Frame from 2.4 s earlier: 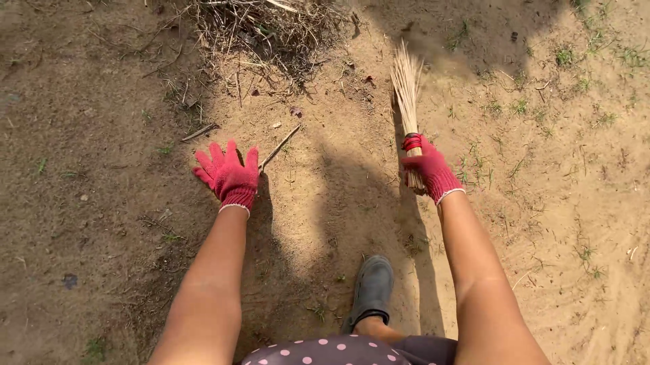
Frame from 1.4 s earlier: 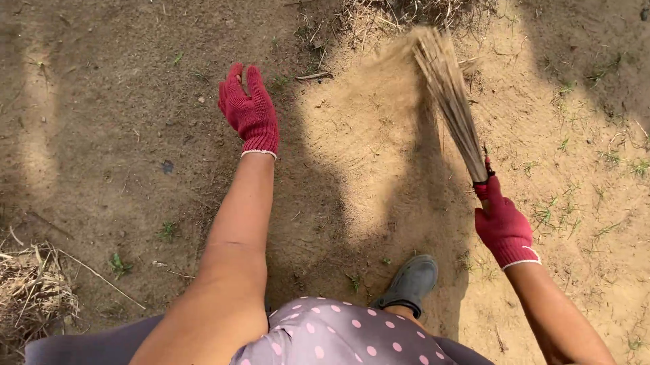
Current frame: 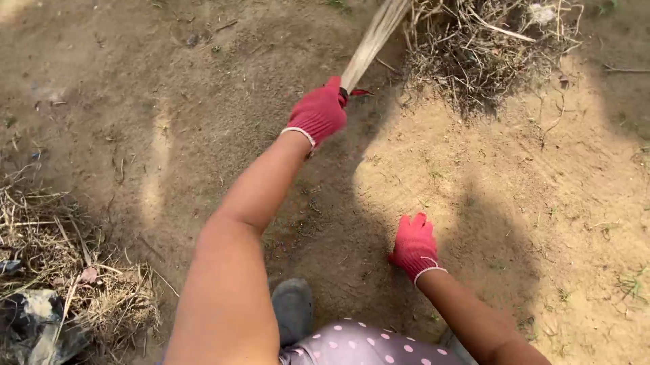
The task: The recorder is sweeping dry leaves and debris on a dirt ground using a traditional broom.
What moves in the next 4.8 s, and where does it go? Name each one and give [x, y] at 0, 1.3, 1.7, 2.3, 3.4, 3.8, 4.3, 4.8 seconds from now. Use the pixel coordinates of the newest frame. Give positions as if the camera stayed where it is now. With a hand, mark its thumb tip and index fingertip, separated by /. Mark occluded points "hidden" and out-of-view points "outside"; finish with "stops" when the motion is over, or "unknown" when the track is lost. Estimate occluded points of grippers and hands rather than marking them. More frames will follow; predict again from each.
straw hand broom with red binding: [364, 56] hidden hidden outside outside outside outside outside
right hand: [391, 260]/[410, 222] outside outside outside outside outside outside outside

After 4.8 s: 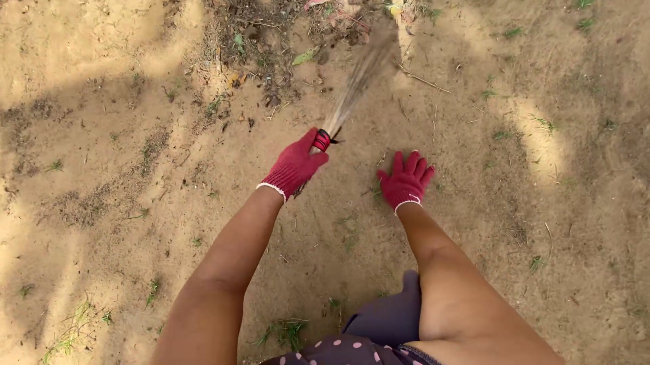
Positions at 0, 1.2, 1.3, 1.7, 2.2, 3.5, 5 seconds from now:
straw hand broom with red binding: [346, 101] [139, 98] [184, 87] [197, 59] [183, 22] [216, 152] [149, 64]
left hand: [327, 161]/[314, 136] [171, 129]/[159, 122] [185, 126]/[180, 114] [196, 100]/[189, 86] [179, 80]/[169, 54] [262, 178]/[234, 174] [177, 95]/[164, 91]
right hand: [380, 177]/[400, 156] [274, 160]/[290, 133] [264, 165]/[279, 138] [262, 172]/[273, 143] [259, 168]/[271, 138] [374, 127]/[387, 104] [369, 94]/[373, 62]

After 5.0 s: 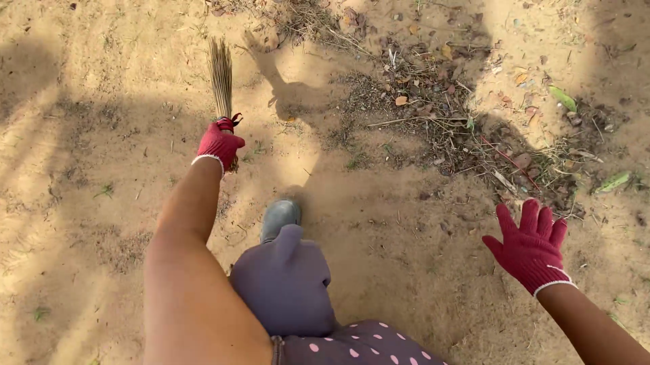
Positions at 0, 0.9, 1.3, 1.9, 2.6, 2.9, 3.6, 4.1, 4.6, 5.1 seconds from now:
straw hand broom with red binding: [222, 98] [268, 20] outside [347, 22] [299, 54] [405, 85] [362, 94] [410, 90] [466, 60] [437, 48]
left hand: [243, 143]/[229, 132] [242, 61]/[243, 38] [283, 35]/[285, 16] [295, 67]/[302, 40] [282, 95]/[282, 74] [351, 140]/[355, 105] [354, 168]/[346, 133] [374, 149]/[374, 116] [411, 101]/[416, 70] [407, 111]/[409, 78]
right hand: [481, 237]/[503, 200] [342, 167]/[367, 141] [338, 163]/[366, 141] [329, 158]/[355, 131] [421, 200]/[457, 192] [431, 214]/[464, 210] [439, 212]/[472, 209] [441, 207]/[473, 205] [438, 206]/[469, 203] [439, 201]/[469, 200]

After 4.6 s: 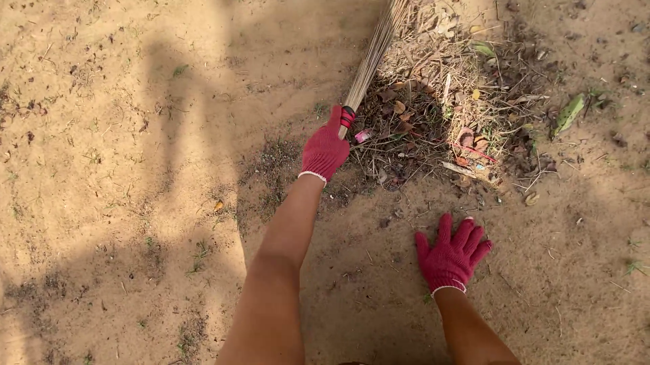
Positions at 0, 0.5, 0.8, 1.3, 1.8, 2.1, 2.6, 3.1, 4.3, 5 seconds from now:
straw hand broom with red binding: [367, 71] [329, 77] [360, 111] [434, 122] [373, 138] [416, 129] [475, 143] [551, 122] [387, 193] [533, 249]
left hand: [335, 140]/[323, 105] [336, 154]/[320, 120] [347, 195]/[328, 160] [458, 197]/[423, 156] [390, 210]/[367, 175] [406, 205]/[391, 180] [424, 188]/[400, 180] [511, 174]/[478, 172] [345, 245]/[329, 238] [470, 254]/[440, 233]
right hand: [418, 235]/[449, 215] [417, 229]/[447, 210] [419, 228]/[449, 208] [429, 235]/[453, 212] [427, 236]/[457, 216] [425, 239]/[455, 219] [523, 268]/[565, 270] [516, 264]/[555, 266] [521, 277]/[560, 280] [604, 300]/[620, 301]

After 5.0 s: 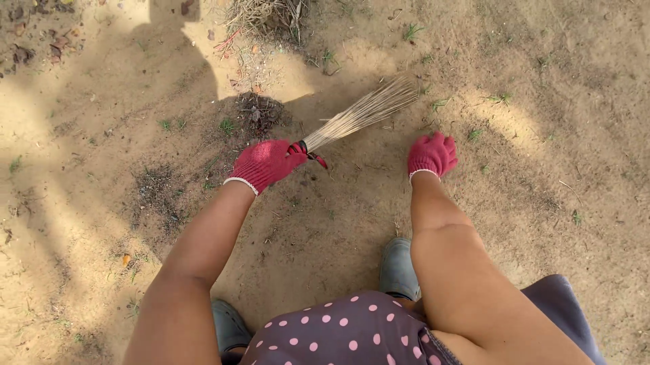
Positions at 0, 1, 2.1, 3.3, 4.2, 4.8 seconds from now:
straw hand broom with red binding: [342, 124] [308, 36] [271, 154] outside outside outside
left hand: [303, 153]/[282, 154] [315, 85]/[310, 97] [247, 196]/[244, 191] [189, 98]/[194, 105] [175, 53]/[166, 56] [247, 71]/[240, 81]
right hand: [427, 137]/[438, 132] [366, 105]/[361, 109] [334, 161]/[312, 151] [281, 29]/[277, 6] outside outside

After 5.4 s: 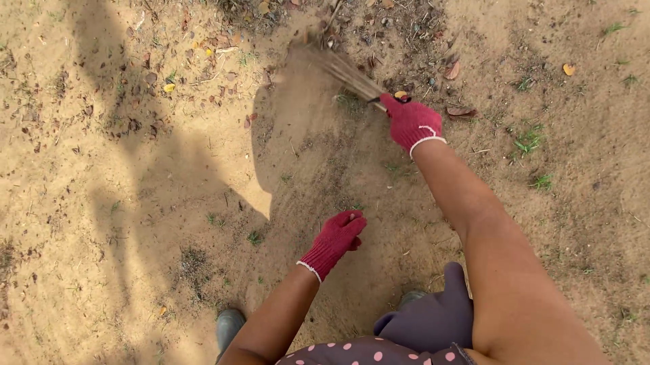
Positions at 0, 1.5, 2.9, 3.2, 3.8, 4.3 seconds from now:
straw hand broom with red binding: [357, 81] [469, 72] [130, 172] [139, 140] [133, 63] [179, 33]
left hand: [362, 221]/[362, 219] [437, 123]/[420, 108] [176, 176]/[159, 174] [171, 168]/[150, 163] [163, 87]/[143, 76] [206, 74]/[189, 55]
right hand: [396, 116]/[385, 102] [557, 157]/[591, 144] [340, 141]/[342, 110] [325, 131]/[343, 107] [319, 121]/[336, 96] [319, 123]/[338, 100]

